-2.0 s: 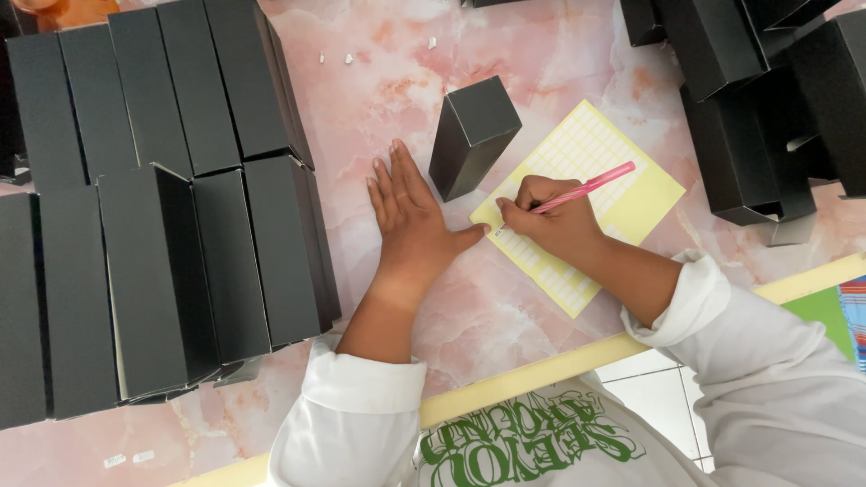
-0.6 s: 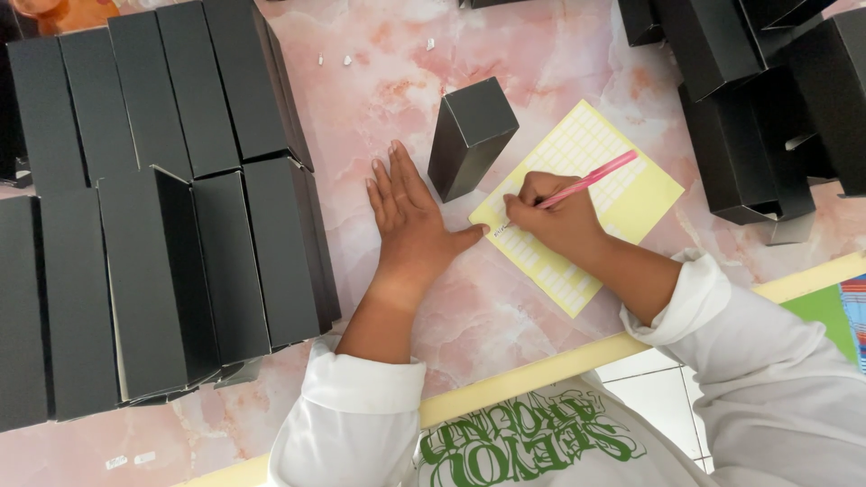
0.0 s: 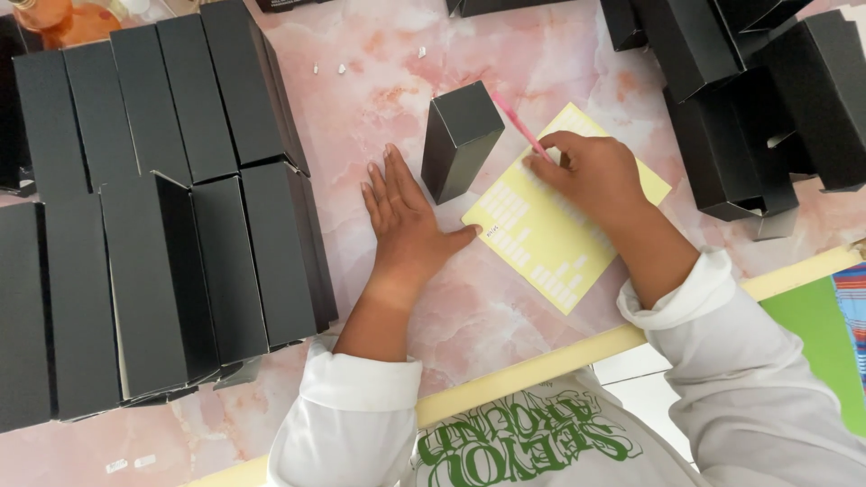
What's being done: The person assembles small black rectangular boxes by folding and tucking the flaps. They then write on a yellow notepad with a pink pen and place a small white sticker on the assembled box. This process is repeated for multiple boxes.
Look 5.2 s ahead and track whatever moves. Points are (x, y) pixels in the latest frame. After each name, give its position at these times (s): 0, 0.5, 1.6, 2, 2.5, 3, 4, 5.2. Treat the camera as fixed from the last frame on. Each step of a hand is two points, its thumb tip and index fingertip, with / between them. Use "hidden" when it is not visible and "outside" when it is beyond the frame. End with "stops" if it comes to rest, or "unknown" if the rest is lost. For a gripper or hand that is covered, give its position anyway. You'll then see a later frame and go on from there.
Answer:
pink pen: (525, 133) (539, 143) stops
small white sticker: (492, 230) (494, 230) (487, 233) (488, 230) (485, 233) (493, 229) (513, 215) (504, 219)
left hand: (477, 232)/(392, 151) (476, 232)/(393, 150) (477, 231)/(391, 148) (476, 232)/(392, 149) (478, 232)/(392, 149) (475, 232)/(390, 147) (474, 219)/(475, 196) (489, 231)/(472, 195)
right hand: (533, 158)/(542, 148) (499, 238)/(498, 214) (491, 240)/(492, 224) (493, 233)/(493, 219) (492, 250)/(496, 233) (500, 225)/(501, 214) (521, 211)/(520, 212) (514, 220)/(512, 216)

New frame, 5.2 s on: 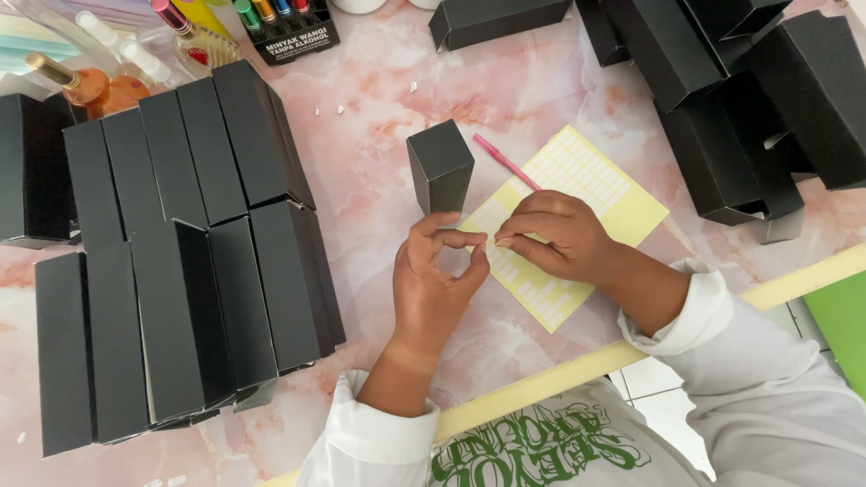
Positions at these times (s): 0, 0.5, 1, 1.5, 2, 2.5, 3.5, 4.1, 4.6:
black rectangular box: (440, 169) (436, 168) (454, 208) (453, 218) (427, 197) (429, 210) (400, 198) stops
small white sticker: (490, 239) (471, 153) (446, 34) (467, 105) (455, 153) (448, 152) (467, 225) (467, 216) (463, 223)
left hand: (478, 252)/(457, 218) (450, 212)/(390, 159) (466, 244)/(385, 170) (428, 204)/(387, 170) (393, 189)/(372, 182) (406, 202)/(387, 181) (385, 194)/(344, 192) (387, 199)/(332, 197) (389, 198)/(337, 192)
right hand: (502, 239)/(499, 235) (477, 199)/(494, 121) (442, 151)/(464, 44) (474, 148)/(475, 107) (474, 260)/(463, 148) (483, 268)/(458, 152) (474, 221)/(479, 220) (470, 216)/(474, 199) (475, 214)/(483, 182)

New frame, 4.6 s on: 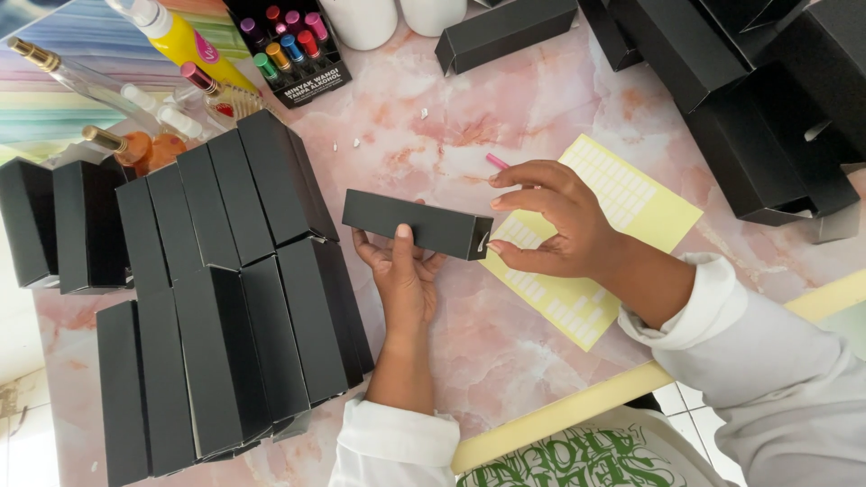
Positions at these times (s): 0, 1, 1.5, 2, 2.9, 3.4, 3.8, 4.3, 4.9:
black rectangular box: (417, 225) (528, 244) (525, 236) (498, 221) (243, 335) (239, 336) (253, 336) stops
left hand: (405, 227)/(357, 222) (516, 268)/(483, 209) (536, 295)/(477, 210) (492, 309)/(515, 305) (314, 407)/(273, 394) (296, 408)/(264, 395) (436, 423)/(422, 411) (445, 216)/(428, 193) (447, 224)/(432, 194)
right hand: (489, 238)/(493, 207) (505, 170)/(502, 148) (529, 145)/(513, 138) (534, 150)/(521, 132) (245, 276)/(225, 260) (244, 277)/(223, 261) (246, 261)/(218, 240) (461, 212)/(434, 200) (457, 221)/(437, 207)

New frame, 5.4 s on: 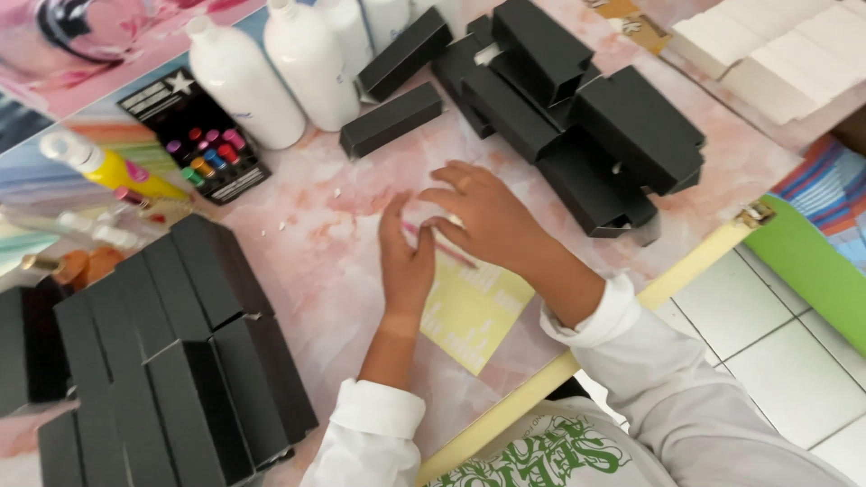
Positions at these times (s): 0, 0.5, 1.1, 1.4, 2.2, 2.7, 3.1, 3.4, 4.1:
black rectangular box: (632, 135) (624, 127) (439, 212) (373, 234) (415, 242) (424, 246) (421, 250) stops
left hand: (428, 229)/(404, 196) (623, 157)/(613, 151) (384, 243)/(352, 217) (323, 291)/(306, 276) (378, 300)/(343, 270) (368, 302)/(356, 276) stops
right hand: (432, 224)/(422, 198) (638, 180)/(656, 132) (490, 234)/(478, 197) (392, 206)/(383, 188) (446, 164)/(423, 202) (451, 173)/(431, 204) (444, 181)/(428, 209) stops

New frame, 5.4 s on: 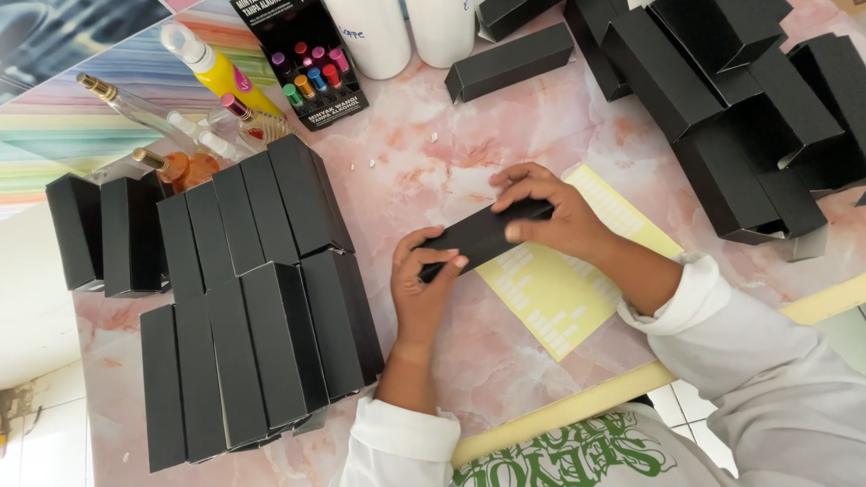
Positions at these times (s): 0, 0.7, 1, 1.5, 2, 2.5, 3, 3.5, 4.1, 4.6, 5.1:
left hand: (464, 257)/(455, 253) (459, 258)/(457, 246) (452, 256)/(452, 242) (454, 253)/(440, 245) (474, 255)/(469, 241) (475, 261)/(466, 251) (442, 252)/(405, 211) (467, 253)/(459, 240) (482, 256)/(478, 246) (429, 243)/(453, 233) (441, 244)/(441, 226)
right hand: (502, 237)/(496, 206) (514, 240)/(498, 214) (514, 238)/(501, 223) (512, 226)/(495, 203) (504, 245)/(494, 223) (496, 248)/(492, 238) (522, 221)/(511, 212) (509, 229)/(502, 219) (494, 246)/(492, 237) (521, 202)/(508, 177) (519, 220)/(498, 178)

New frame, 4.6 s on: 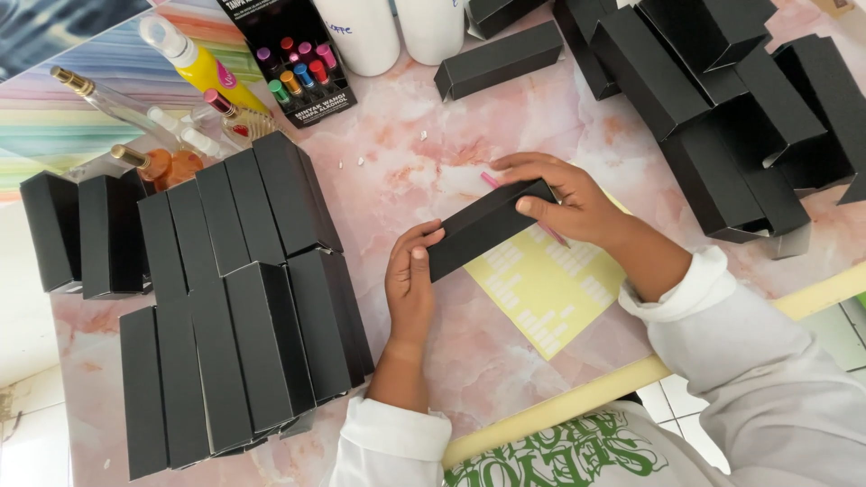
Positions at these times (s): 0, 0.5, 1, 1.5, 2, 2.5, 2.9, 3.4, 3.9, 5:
left hand: (419, 244)/(444, 233) (432, 244)/(432, 226) (463, 257)/(465, 242) (469, 259)/(461, 244) (474, 260)/(466, 249) (418, 245)/(433, 239) (429, 244)/(430, 222) (446, 248)/(446, 242) (449, 246)/(431, 236) (461, 257)/(427, 223)
right hand: (512, 202)/(499, 176) (510, 220)/(489, 177) (506, 234)/(494, 209) (494, 245)/(489, 229) (488, 248)/(485, 242) (512, 203)/(498, 167) (508, 240)/(493, 196) (507, 217)/(501, 211) (497, 215)/(488, 215) (509, 218)/(501, 214)

